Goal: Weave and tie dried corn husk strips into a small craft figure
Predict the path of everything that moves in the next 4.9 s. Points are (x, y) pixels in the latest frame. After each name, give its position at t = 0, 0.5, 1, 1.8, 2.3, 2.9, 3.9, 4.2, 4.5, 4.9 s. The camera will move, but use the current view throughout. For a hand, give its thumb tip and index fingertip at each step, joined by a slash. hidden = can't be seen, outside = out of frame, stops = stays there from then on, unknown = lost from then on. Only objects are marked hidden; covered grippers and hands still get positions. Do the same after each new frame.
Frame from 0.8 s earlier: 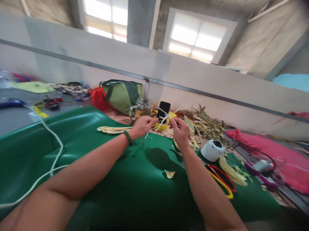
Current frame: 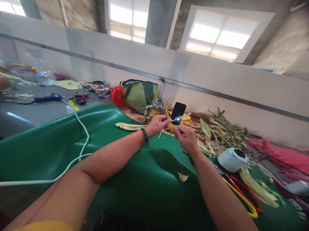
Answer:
knotted pale corn husk strips: (172, 123) (174, 126) (173, 125) (175, 125) (174, 124) (170, 126) (175, 124) (179, 124) stops
left hand: (174, 121)/(170, 125) (171, 126)/(167, 131) (170, 125)/(169, 132) (175, 125)/(177, 123) (175, 125)/(175, 124) (173, 131)/(175, 132) (182, 130)/(180, 129) (181, 128)/(180, 128) (181, 126)/(177, 127) (178, 124)/(176, 125)
right hand: (173, 127)/(173, 135) (182, 125)/(179, 128) (175, 128)/(172, 130) (173, 127)/(173, 130) (174, 128)/(173, 129) (167, 132)/(164, 134) (177, 124)/(178, 129) (177, 123)/(178, 126) (180, 123)/(180, 125) (177, 125)/(180, 126)

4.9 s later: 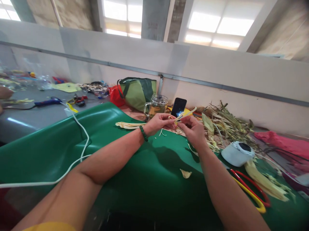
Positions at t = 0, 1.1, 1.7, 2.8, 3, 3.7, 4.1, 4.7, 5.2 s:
knotted pale corn husk strips: (178, 119) (179, 121) (179, 121) (176, 119) (175, 119) (176, 120) (178, 122) (173, 124) (172, 124)
left hand: (178, 121)/(176, 121) (180, 126)/(178, 124) (179, 124)/(178, 123) (179, 124)/(174, 122) (179, 124)/(175, 122) (179, 124)/(178, 125) (174, 126)/(174, 129) (169, 126)/(171, 128) (170, 128)/(170, 130)
right hand: (177, 121)/(180, 122) (180, 120)/(188, 114) (182, 120)/(188, 113) (173, 123)/(173, 124) (175, 122)/(176, 121) (176, 122)/(176, 124) (185, 117)/(183, 119) (176, 125)/(176, 129) (174, 125)/(175, 128)

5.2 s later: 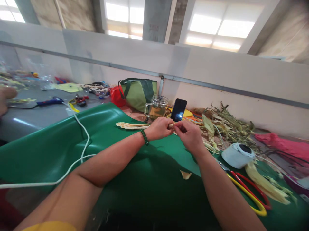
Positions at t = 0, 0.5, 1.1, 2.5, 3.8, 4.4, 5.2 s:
knotted pale corn husk strips: (172, 125) (172, 126) (178, 131) (177, 127) (178, 120) (172, 115) (178, 124)
left hand: (170, 129)/(170, 131) (168, 129)/(170, 127) (175, 138)/(174, 139) (178, 135)/(176, 138) (181, 125)/(177, 126) (173, 112)/(171, 115) (183, 126)/(178, 129)
right hand: (174, 126)/(175, 128) (171, 128)/(170, 129) (177, 126)/(176, 130) (178, 128)/(179, 131) (184, 118)/(184, 127) (178, 130)/(177, 133) (181, 120)/(183, 127)

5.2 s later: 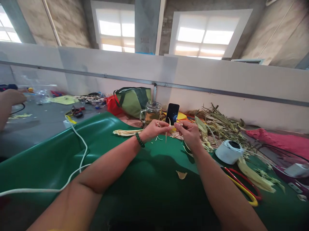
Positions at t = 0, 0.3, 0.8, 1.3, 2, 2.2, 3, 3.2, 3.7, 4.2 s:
knotted pale corn husk strips: (171, 127) (169, 125) (168, 126) (168, 129) (170, 133) (170, 136) (165, 122) (161, 124) (166, 123) (169, 127)
left hand: (175, 129)/(171, 132) (171, 125)/(168, 126) (171, 125)/(166, 125) (173, 134)/(169, 135) (173, 137)/(173, 139) (171, 141)/(167, 144) (170, 123)/(169, 121) (167, 121)/(166, 120) (172, 125)/(170, 127) (173, 130)/(170, 133)
right hand: (173, 123)/(175, 129) (176, 120)/(176, 128) (169, 133)/(175, 139) (171, 126)/(174, 134) (168, 129)/(169, 134) (166, 131)/(167, 137) (161, 128)/(163, 136) (157, 133)/(159, 141) (172, 121)/(171, 132) (170, 127)/(171, 130)

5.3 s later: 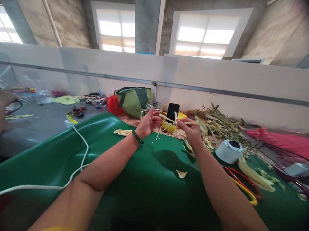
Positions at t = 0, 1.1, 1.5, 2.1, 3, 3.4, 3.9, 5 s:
knotted pale corn husk strips: (173, 122) (169, 129) (169, 127) (169, 127) (163, 126) (163, 125) (164, 126) (165, 128)
left hand: (157, 107)/(161, 114) (173, 127)/(170, 130) (174, 124)/(169, 128) (173, 123)/(167, 128) (168, 125)/(164, 129) (167, 124)/(163, 127) (168, 128)/(164, 130) (169, 130)/(165, 132)
right hand: (176, 122)/(177, 123) (173, 123)/(175, 135) (172, 122)/(175, 135) (173, 122)/(175, 135) (162, 132)/(167, 141) (162, 133)/(166, 142) (167, 128)/(166, 130) (170, 128)/(174, 136)

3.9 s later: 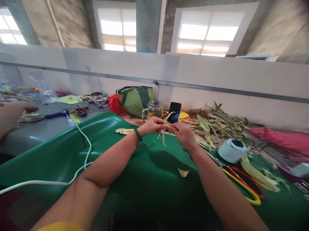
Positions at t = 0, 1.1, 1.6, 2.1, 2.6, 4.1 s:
left hand: (169, 126)/(165, 129) (171, 129)/(167, 131) (169, 122)/(168, 124) stops
right hand: (169, 126)/(168, 129) (171, 127)/(176, 135) (172, 122)/(169, 127) (167, 127)/(168, 133) (169, 128)/(169, 134) (166, 130)/(167, 128)

